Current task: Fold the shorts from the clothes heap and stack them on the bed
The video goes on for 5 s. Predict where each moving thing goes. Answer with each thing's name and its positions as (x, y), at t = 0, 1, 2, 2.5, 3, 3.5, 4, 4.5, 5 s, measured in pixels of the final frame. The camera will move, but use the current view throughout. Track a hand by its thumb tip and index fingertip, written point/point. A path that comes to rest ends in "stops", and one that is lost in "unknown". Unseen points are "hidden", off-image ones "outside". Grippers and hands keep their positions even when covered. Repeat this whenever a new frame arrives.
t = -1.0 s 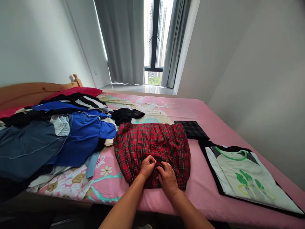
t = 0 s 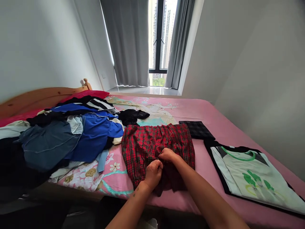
left hand: (161, 167)/(163, 170) (161, 184)/(163, 183) (168, 198)/(172, 191) (169, 201)/(170, 197) (162, 196)/(164, 195) (164, 191)/(165, 190) (162, 195)/(162, 193) (163, 193)/(162, 191) (164, 194)/(164, 187)
right hand: (158, 156)/(163, 159) (175, 182)/(172, 181) (172, 186)/(172, 188) (176, 195)/(172, 193) (168, 185)/(169, 188) (170, 188)/(169, 191) (171, 190)/(166, 192) (169, 194)/(167, 194) (168, 189)/(167, 192)

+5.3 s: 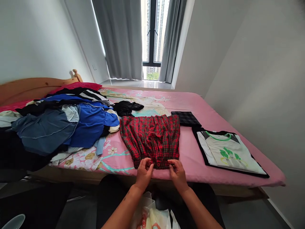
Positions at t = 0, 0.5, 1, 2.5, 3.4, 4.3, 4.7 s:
red plaid pleated skirt: (151, 140) (151, 140) (151, 138) (164, 199) (172, 209) (163, 72) (154, 129)
left hand: (151, 164)/(151, 161) (135, 163)/(133, 155) (135, 160)/(136, 149) (104, 157)/(135, 147) (97, 166)/(102, 161) unknown
right hand: (171, 165)/(168, 160) (170, 162)/(173, 153) (173, 157)/(173, 142) (228, 136)/(210, 135) (248, 163)/(243, 163) (220, 40)/(219, 34) (188, 148)/(182, 145)

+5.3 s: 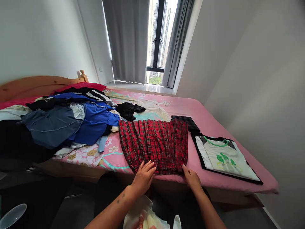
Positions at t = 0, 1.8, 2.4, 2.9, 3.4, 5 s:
red plaid pleated skirt: (154, 146) (140, 145) (141, 144) (144, 138) (174, 145) (160, 154)
left hand: (153, 173)/(157, 168) (161, 200)/(163, 189) (145, 210)/(153, 208) (141, 175)/(145, 172) (161, 163)/(156, 135) (135, 174)/(142, 170)
right hand: (183, 165)/(183, 174) (141, 182)/(134, 169) (142, 178)/(138, 167) (152, 140)/(152, 139) unknown

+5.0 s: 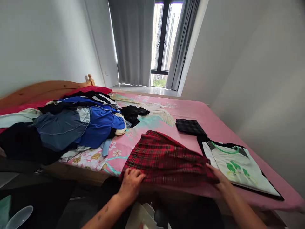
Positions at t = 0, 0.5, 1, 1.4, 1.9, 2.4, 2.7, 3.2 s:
red plaid pleated skirt: (164, 160) (168, 165) (169, 167) (174, 168) (190, 172) (230, 166) (233, 191) (239, 199)
left hand: (138, 181)/(146, 177) (164, 173)/(168, 165) (177, 167)/(174, 156) (190, 166)/(184, 156) (170, 150)/(171, 144) (178, 154)/(176, 143) (220, 192)/(198, 144) (255, 140)/(258, 129)

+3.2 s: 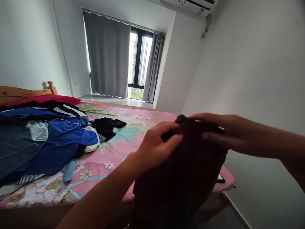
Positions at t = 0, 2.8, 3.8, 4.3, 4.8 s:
red plaid pleated skirt: (180, 175) (168, 165) (137, 173) (143, 177) (149, 177)
left hand: (183, 139)/(185, 132) (132, 178)/(136, 181) (125, 185)/(129, 183) (158, 175)/(156, 165) (159, 173)/(158, 167)
right hand: (203, 140)/(187, 126) (175, 116)/(180, 114) (173, 183)/(174, 189) (179, 181)/(178, 178) (171, 164)/(174, 159)

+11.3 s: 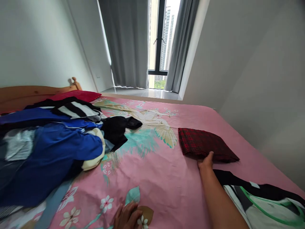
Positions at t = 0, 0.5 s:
red plaid pleated skirt: (206, 144) (198, 152)
right hand: (212, 152)/(209, 152) (142, 190)/(146, 179)

